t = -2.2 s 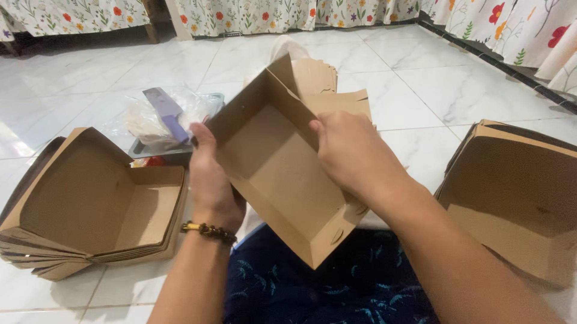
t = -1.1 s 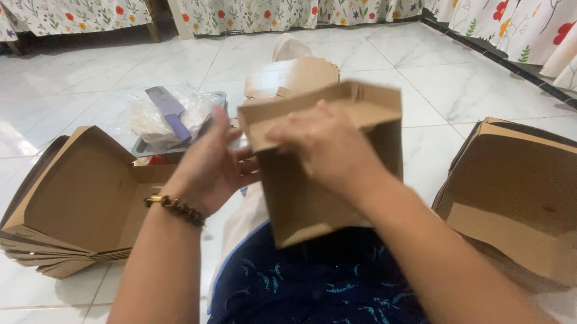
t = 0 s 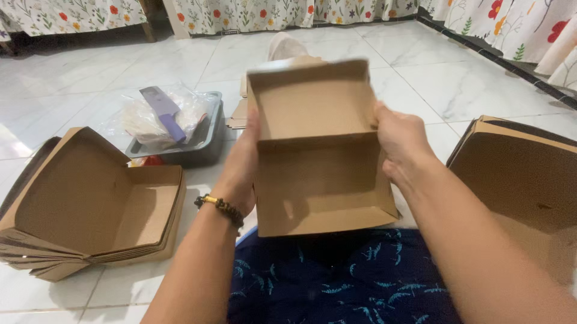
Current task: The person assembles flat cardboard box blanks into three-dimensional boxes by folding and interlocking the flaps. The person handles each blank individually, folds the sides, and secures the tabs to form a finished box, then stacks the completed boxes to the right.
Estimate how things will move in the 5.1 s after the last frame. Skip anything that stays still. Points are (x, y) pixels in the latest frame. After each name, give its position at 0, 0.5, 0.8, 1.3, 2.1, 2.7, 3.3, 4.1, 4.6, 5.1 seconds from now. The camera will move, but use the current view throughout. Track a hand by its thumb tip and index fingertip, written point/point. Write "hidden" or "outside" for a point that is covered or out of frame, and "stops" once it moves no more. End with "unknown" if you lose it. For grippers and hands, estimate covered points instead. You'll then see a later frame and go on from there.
brown cardboard clamshell box: (317, 148) (382, 117) outside (531, 161) (527, 184) (547, 192) (575, 224) (562, 223) (555, 224) (555, 224)
left hand: (250, 118)/(268, 129) (307, 97)/(316, 126) (372, 118)/(413, 121) (416, 145)/(419, 172) (440, 195)/(420, 162) (453, 196)/(444, 186) (454, 231)/(462, 200) (452, 224)/(435, 211) (341, 169)/(335, 152) (323, 174)/(318, 171)
right hand: (378, 103)/(365, 117) (364, 227)/(366, 163) (511, 215)/(499, 173) (499, 235)/(476, 197) (487, 247)/(469, 233) (502, 256)/(491, 238) (528, 238)/(543, 237) (474, 215)/(471, 213) (374, 151)/(382, 147) (379, 143)/(368, 150)

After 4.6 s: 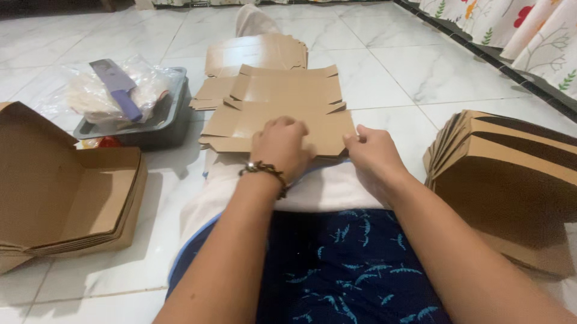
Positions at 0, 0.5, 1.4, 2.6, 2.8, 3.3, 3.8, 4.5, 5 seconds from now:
brown cardboard box blank: (279, 112) (279, 114) (284, 116) (283, 115) (283, 116) (281, 115) (282, 99) (271, 106) (252, 114)
left hand: (312, 152)/(307, 133) (295, 156)/(290, 154) (298, 157)/(297, 155) (356, 146)/(350, 142) (357, 149)/(341, 153) (346, 143)/(336, 142) (279, 64)/(277, 80) (283, 113)/(287, 117) (284, 123)/(283, 117)
right hand: (347, 133)/(355, 130) (351, 124)/(341, 132) (347, 133)/(370, 120) (359, 149)/(362, 127) (360, 150)/(364, 129) (360, 152)/(367, 128) (333, 149)/(331, 152) (307, 161)/(288, 123) (305, 137)/(294, 116)

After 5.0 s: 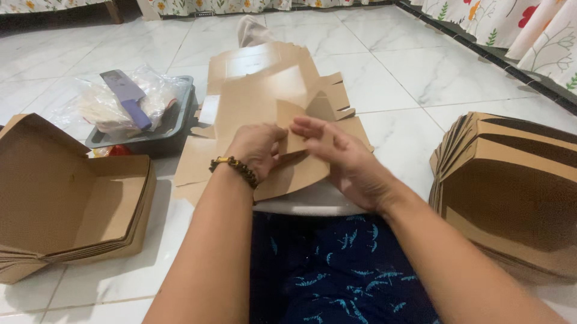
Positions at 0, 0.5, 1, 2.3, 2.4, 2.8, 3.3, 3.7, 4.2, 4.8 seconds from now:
brown cardboard box blank: (257, 121) (264, 96) (263, 92) (258, 67) (258, 69) (232, 87) (245, 46) (247, 57) (223, 51) (319, 96)
left hand: (288, 129)/(288, 123) (290, 115)/(289, 112) (295, 110)/(294, 115) (306, 104)/(295, 106) (304, 107)/(295, 109) (293, 93)/(290, 79) (301, 97)/(306, 94) (309, 100)/(305, 102) (296, 71)/(281, 44) (318, 126)/(315, 127)
right hand: (310, 143)/(299, 122) (306, 134)/(310, 137) (307, 120)/(316, 135) (320, 102)/(336, 99) (320, 100)/(333, 94) (328, 91)/(349, 96) (343, 88)/(315, 129) (340, 89)/(330, 131) (321, 99)/(313, 135) (351, 118)/(351, 128)

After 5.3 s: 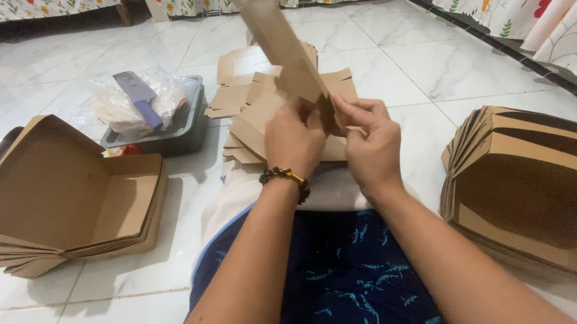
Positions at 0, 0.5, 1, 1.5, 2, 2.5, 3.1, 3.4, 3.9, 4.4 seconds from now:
brown cardboard box blank: (293, 90) (294, 96) (296, 97) (288, 94) (295, 95) (287, 103) (300, 89) (280, 99) (247, 117) (265, 115)
left hand: (318, 110)/(315, 107) (323, 119)/(322, 115) (318, 121)/(321, 117) (314, 125)/(311, 122) (322, 135)/(319, 128) (319, 141)/(304, 136) (259, 126)/(270, 125) (331, 121)/(333, 110) (303, 103)/(289, 92) (310, 142)/(311, 120)
right hand: (353, 125)/(337, 94) (334, 122)/(330, 113) (325, 125)/(340, 116) (335, 130)/(334, 129) (328, 140)/(332, 133) (316, 144)/(313, 146) (345, 128)/(344, 116) (337, 117)/(359, 108) (286, 166)/(321, 103) (329, 121)/(334, 97)

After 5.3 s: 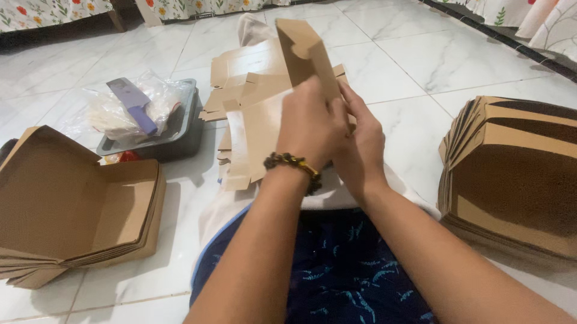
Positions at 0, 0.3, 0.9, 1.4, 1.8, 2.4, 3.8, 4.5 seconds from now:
brown cardboard box blank: (288, 108) (279, 112) (274, 106) (282, 100) (285, 104) (286, 105) (251, 124) (252, 123)
left hand: (332, 98)/(327, 100) (292, 100)/(285, 95) (288, 120)/(291, 104) (303, 124)/(301, 114) (309, 118)/(301, 115) (311, 115)/(307, 115) (299, 133)/(303, 121) (293, 126)/(291, 121)
right hand: (323, 114)/(338, 84) (321, 126)/(328, 95) (310, 127)/(316, 125) (317, 115)/(328, 119) (320, 113)/(332, 107) (324, 115)/(330, 109) (296, 90)/(322, 97) (342, 91)/(326, 115)

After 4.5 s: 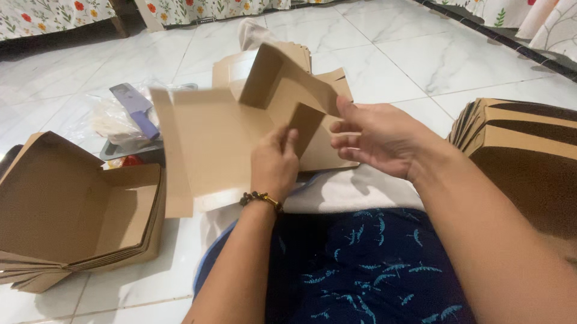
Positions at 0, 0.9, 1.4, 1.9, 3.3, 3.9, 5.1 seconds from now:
brown cardboard box blank: (252, 128) (263, 131) (270, 129) (270, 128) (260, 113) (294, 108) (282, 89)
left hand: (294, 130)/(292, 125) (302, 122)/(300, 118) (304, 124)/(303, 116) (299, 121)/(293, 121) (300, 152)/(282, 126) (279, 140)/(261, 141) (325, 130)/(322, 133)
right hand: (341, 95)/(327, 119) (315, 124)/(325, 101) (321, 119)/(334, 102) (325, 116)/(331, 111) (330, 117)/(329, 121) (328, 122)/(336, 130) (336, 127)/(336, 129)

